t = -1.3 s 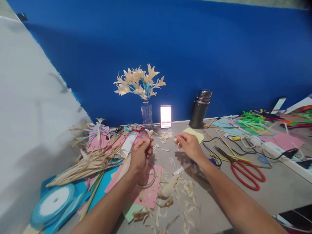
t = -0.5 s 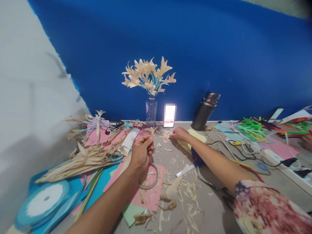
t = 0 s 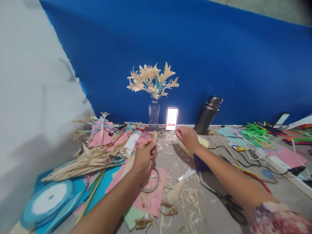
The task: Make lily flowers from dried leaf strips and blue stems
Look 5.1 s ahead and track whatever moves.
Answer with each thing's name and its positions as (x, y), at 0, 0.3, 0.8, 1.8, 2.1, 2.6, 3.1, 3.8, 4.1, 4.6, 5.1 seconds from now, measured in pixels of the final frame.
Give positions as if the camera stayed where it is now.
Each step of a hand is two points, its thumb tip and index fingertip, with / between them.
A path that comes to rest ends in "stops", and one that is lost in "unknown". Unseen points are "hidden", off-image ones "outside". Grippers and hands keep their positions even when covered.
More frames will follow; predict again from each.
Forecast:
small dried-leaf lily flower: (156, 135) (153, 136) (152, 139) (171, 144) (171, 148) (171, 144) (176, 147) (176, 150) (173, 150) (173, 150) (172, 147)
small dried-leaf petal strip: (176, 132) (169, 141) (172, 142) (180, 148) (185, 146) (184, 147) (179, 151) (184, 148) (186, 147) (180, 151) (179, 154)
left hand: (159, 140)/(155, 144) (167, 145)/(162, 147) (168, 148)/(161, 150) (173, 148)/(169, 151) (174, 150)/(172, 153) (173, 149)/(171, 151) (179, 154)/(177, 155) (175, 153)/(175, 159) (176, 154)/(173, 160) (176, 154)/(173, 158) (174, 152)/(172, 156)
right hand: (176, 131)/(176, 134) (174, 143)/(173, 146) (177, 145)/(175, 144) (184, 147)/(182, 147) (188, 144)/(187, 145) (189, 147)/(187, 149) (182, 152)/(181, 152) (182, 154)/(182, 152) (190, 147)/(188, 148) (185, 149)/(184, 151) (182, 156)/(181, 154)

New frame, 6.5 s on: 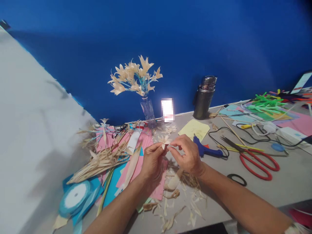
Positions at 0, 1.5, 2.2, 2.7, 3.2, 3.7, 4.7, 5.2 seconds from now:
small dried-leaf lily flower: (165, 140) (155, 140) hidden hidden (180, 129) stops
small dried-leaf petal strip: (168, 145) (166, 144) (188, 135) (192, 135) (196, 136) (196, 136) stops
blue hot glue gun: (203, 150) (203, 150) (203, 148) (238, 133) (235, 149) (233, 150) (228, 148) (224, 149)
left hand: (167, 147)/(166, 149) (167, 146)/(161, 147) (186, 132)/(180, 130) (190, 131)/(183, 131) (198, 137)/(188, 138) stops
right hand: (171, 146)/(170, 146) (170, 145)/(167, 146) (205, 153)/(203, 146) (234, 137)/(223, 136) (239, 160)/(218, 154) (236, 160)/(217, 156) (230, 159)/(218, 155) (227, 159)/(219, 155)

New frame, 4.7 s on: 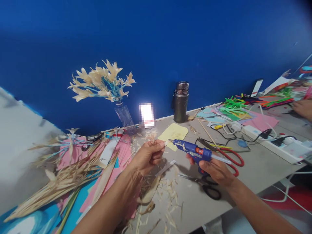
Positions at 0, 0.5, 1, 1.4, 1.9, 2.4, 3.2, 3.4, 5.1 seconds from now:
small dried-leaf lily flower: (151, 138) (151, 137) (148, 138) (150, 141) (153, 136) (153, 133) (147, 132) (142, 133) (145, 127)
small dried-leaf petal strip: (167, 142) (165, 142) (165, 144) (167, 146) (172, 127) (174, 133) (169, 132) (166, 133) (163, 127)
blue hot glue gun: (196, 152) (193, 153) (177, 151) (191, 154) stops
left hand: (167, 144)/(161, 147) (166, 143)/(160, 147) (166, 144)/(159, 143) (169, 148)/(163, 147) (161, 139)/(165, 141) (158, 139)/(156, 140) (147, 134)/(150, 142) (139, 139)/(143, 144) (145, 133)/(149, 136)
right hand: (198, 163)/(189, 160) (194, 163)/(190, 159) (181, 153)/(179, 148) (172, 143)/(169, 146) (174, 126)/(174, 126) (175, 132)/(176, 132) (168, 132)/(168, 135) (166, 134)/(165, 136) (158, 129)/(156, 130)

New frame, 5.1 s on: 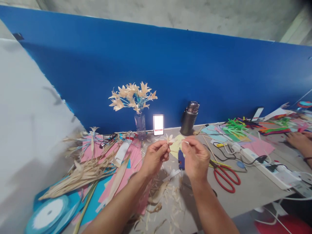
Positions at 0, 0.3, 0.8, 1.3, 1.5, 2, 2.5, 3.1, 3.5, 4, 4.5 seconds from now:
small dried-leaf petal strip: (184, 142) (174, 141) hidden hidden hidden hidden hidden hidden hidden hidden hidden
left hand: (170, 145)/(170, 146) (170, 146)/(171, 144) (171, 146)/(172, 145) (170, 145)/(171, 148) (169, 145)/(171, 149) (169, 145)/(170, 149) (169, 146)/(170, 149) (169, 149)/(166, 153) (171, 150)/(171, 148) (170, 146)/(173, 145) (170, 148)/(171, 148)
right hand: (180, 143)/(179, 144) (174, 142)/(172, 142) (174, 144)/(171, 143) (174, 145)/(172, 145) (173, 146)/(172, 146) (174, 144)/(171, 147) (175, 145)/(172, 147) (179, 149)/(177, 147) (174, 152)/(172, 151) (171, 151)/(169, 153) (170, 153)/(169, 157)

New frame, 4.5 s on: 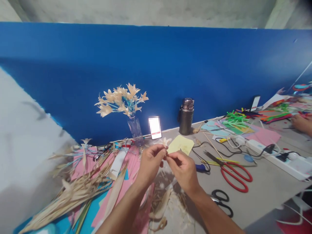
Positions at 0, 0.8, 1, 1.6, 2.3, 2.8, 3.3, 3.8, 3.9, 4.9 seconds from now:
small dried-leaf lily flower: (166, 143) (167, 148) (168, 146) (162, 150) (142, 179) (138, 177) (151, 169) (155, 162) (154, 160) (153, 152)
left hand: (166, 151)/(168, 151) (168, 153)/(170, 153) (169, 152)/(170, 153) (155, 166)/(162, 161) (140, 185)/(144, 188) (140, 183)/(139, 194) (151, 187)/(156, 185) (150, 186)/(154, 184) (150, 186)/(153, 185) (151, 188)/(155, 191)
right hand: (168, 157)/(167, 161) (169, 156)/(168, 161) (171, 155)/(169, 160) (169, 154)/(166, 156) (145, 180)/(145, 181) (148, 180)/(147, 180) (157, 170)/(156, 172) (161, 164)/(159, 165) (161, 163)/(159, 165) (161, 165)/(160, 168)

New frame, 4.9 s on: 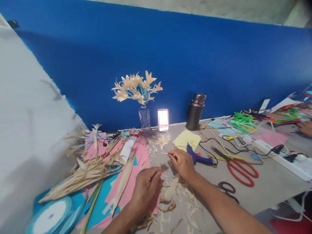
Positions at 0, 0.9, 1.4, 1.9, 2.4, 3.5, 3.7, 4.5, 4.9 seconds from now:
small dried-leaf lily flower: (162, 141) (153, 158) (153, 151) stops
left hand: (162, 172)/(165, 175) (152, 162)/(149, 166) (151, 162)/(152, 165) (151, 162)/(152, 169) (153, 164)/(152, 170) (158, 165)/(153, 174) (153, 165)/(151, 174) (163, 175)/(162, 182) (150, 162)/(150, 172)
right hand: (170, 154)/(168, 156) (167, 164)/(164, 165) (167, 161)/(166, 162) (171, 155)/(169, 157) (170, 158)/(168, 159) (171, 156)/(169, 157) (171, 156)/(169, 158) (171, 155)/(169, 157) (172, 153)/(170, 154)

